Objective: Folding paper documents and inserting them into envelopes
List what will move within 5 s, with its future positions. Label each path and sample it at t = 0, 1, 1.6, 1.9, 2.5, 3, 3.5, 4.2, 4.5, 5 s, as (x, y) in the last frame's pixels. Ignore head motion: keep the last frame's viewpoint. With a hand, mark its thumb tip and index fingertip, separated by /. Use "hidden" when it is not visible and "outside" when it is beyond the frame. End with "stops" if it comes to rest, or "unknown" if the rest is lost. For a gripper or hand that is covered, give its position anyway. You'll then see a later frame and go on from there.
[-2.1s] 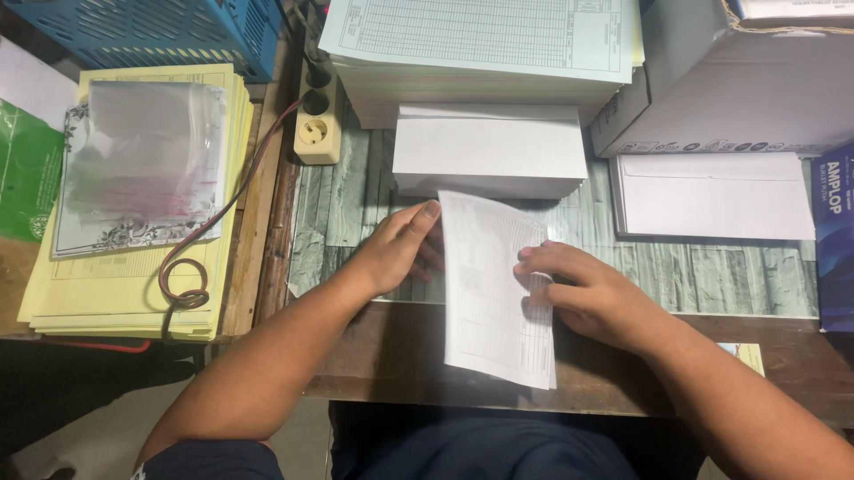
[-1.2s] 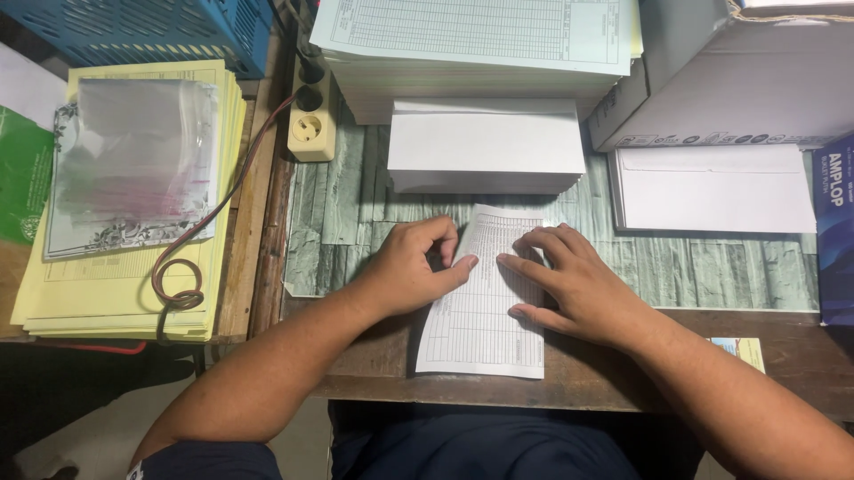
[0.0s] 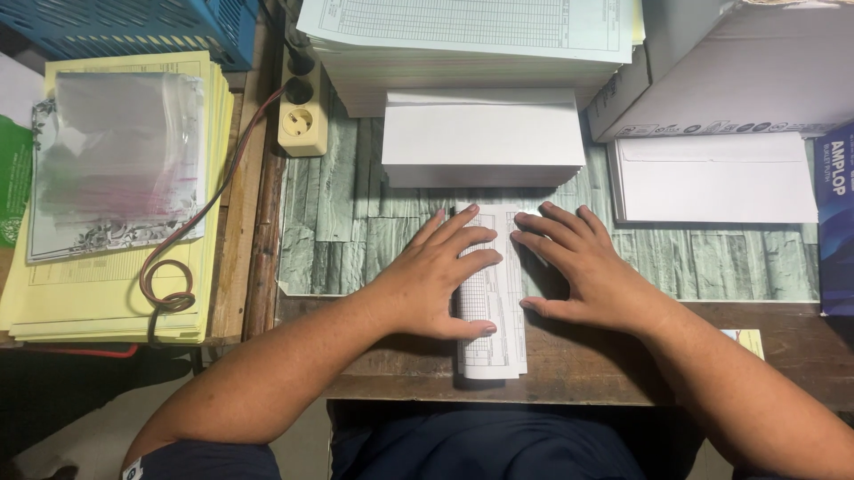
left hand: (490, 334)/(495, 264) (493, 338)/(503, 259) (493, 338)/(504, 259) (492, 340)/(502, 257) (494, 341)/(504, 235) (492, 343)/(503, 231) (493, 343)/(501, 229) (466, 372)/(470, 219) (467, 354)/(460, 227) (421, 394)/(462, 310)
right hand: (519, 308)/(515, 242) (518, 310)/(518, 228) (518, 311)/(518, 230) (519, 313)/(515, 232) (499, 333)/(486, 296) (497, 331)/(484, 289) (488, 321)/(486, 254) stops

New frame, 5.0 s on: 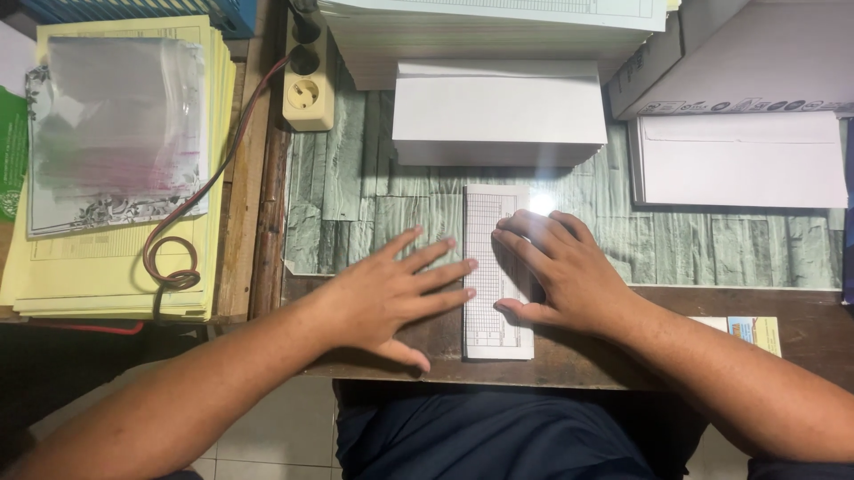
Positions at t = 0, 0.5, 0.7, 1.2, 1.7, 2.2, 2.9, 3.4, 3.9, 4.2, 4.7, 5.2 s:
printed paper form: (498, 273) (496, 275) (498, 275) (514, 276) (526, 266) (523, 266) (513, 336) stops
white envelope: (741, 160) (741, 160) (741, 160) (741, 160) (743, 157) (756, 157) (530, 245) (505, 242) (491, 214) (492, 238) (478, 224) (517, 224)
left hand: (430, 375)/(473, 291) (447, 338)/(468, 244) (467, 290)/(466, 192) (496, 302)/(507, 226) (509, 281)/(521, 216) (518, 278)/(518, 204) (518, 262)/(512, 269) (511, 258)/(497, 247) (494, 245)/(498, 246) (495, 265)/(489, 261) (466, 227)/(473, 227) (501, 242)/(466, 166)
right hand: (496, 305)/(497, 233) (497, 304)/(496, 234) (497, 304)/(498, 234) (643, 232)/(642, 201) (719, 213)/(711, 189) (704, 184)/(719, 191) (540, 256)/(571, 204) (561, 258)/(568, 208) (573, 246)/(554, 183) (528, 278)/(524, 218) (552, 270)/(542, 250) (508, 263)/(534, 232)

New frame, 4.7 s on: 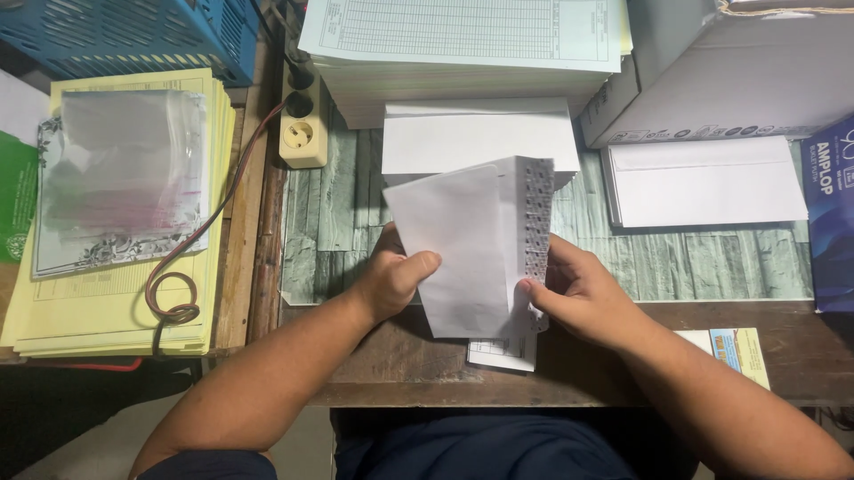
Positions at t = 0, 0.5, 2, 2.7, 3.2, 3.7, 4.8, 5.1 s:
printed paper form: (502, 352) (502, 352) (512, 311) (560, 262) (565, 267) (571, 262) (583, 216) (553, 228)
white envelope: (464, 251) (500, 249) (464, 258) (465, 252) (466, 255) (470, 256) (445, 210) (447, 211)
left hand: (453, 253)/(459, 253) (485, 267)/(450, 197) (450, 276)/(451, 194) (451, 267)/(444, 178) (454, 273)/(446, 180) (459, 274)/(450, 182) (468, 253)/(382, 155) (472, 253)/(386, 157)
right hand: (538, 292)/(526, 273) (495, 286)/(517, 256) (534, 332)/(529, 271) (565, 300)/(566, 230) (572, 312)/(581, 243) (583, 310)/(576, 224) (589, 245)/(603, 193) (551, 259)/(569, 213)

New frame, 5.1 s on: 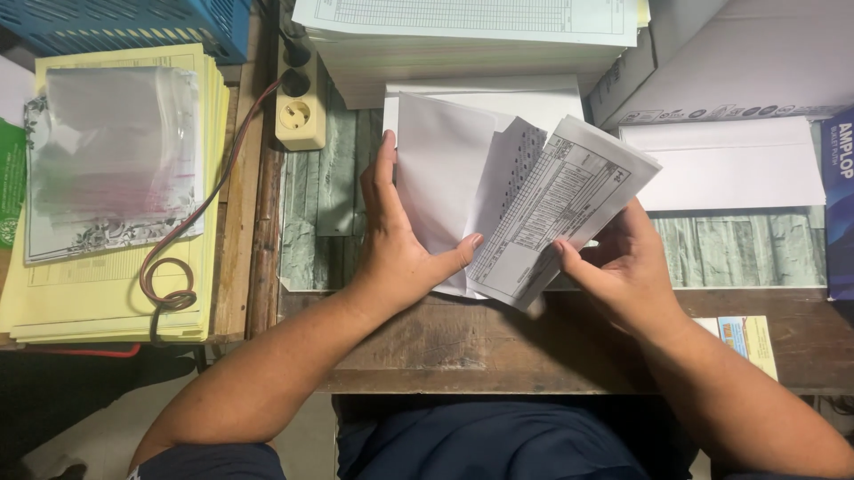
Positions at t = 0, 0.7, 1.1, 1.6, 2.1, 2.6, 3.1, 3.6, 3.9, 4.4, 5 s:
printed paper form: (562, 213) (552, 229) (549, 235) (555, 237) (555, 245) (559, 248) (558, 253) (541, 248) (536, 245) (552, 231) hidden
white envelope: (450, 195) (461, 199) (468, 206) (469, 207) (477, 214) (481, 217) (485, 220) (477, 215) (484, 218) (499, 229) (515, 244)
left hand: (475, 239)/(386, 138) (486, 250)/(393, 143) (495, 263)/(402, 152) (495, 262)/(399, 158) (501, 269)/(410, 168) (501, 270)/(413, 172) (504, 275)/(418, 179) (500, 272)/(409, 165) (505, 282)/(414, 162) (480, 250)/(446, 166) (489, 277)/(462, 192)
right hand: (557, 245)/(576, 197) (553, 264)/(566, 237) (555, 249)/(556, 231) (557, 251)/(560, 238) (555, 254)/(563, 249) (559, 242)/(558, 244) (556, 242)/(562, 255) (548, 260)/(543, 253) (549, 254)/(537, 245) (548, 247)/(530, 234) (539, 252)/(521, 238)

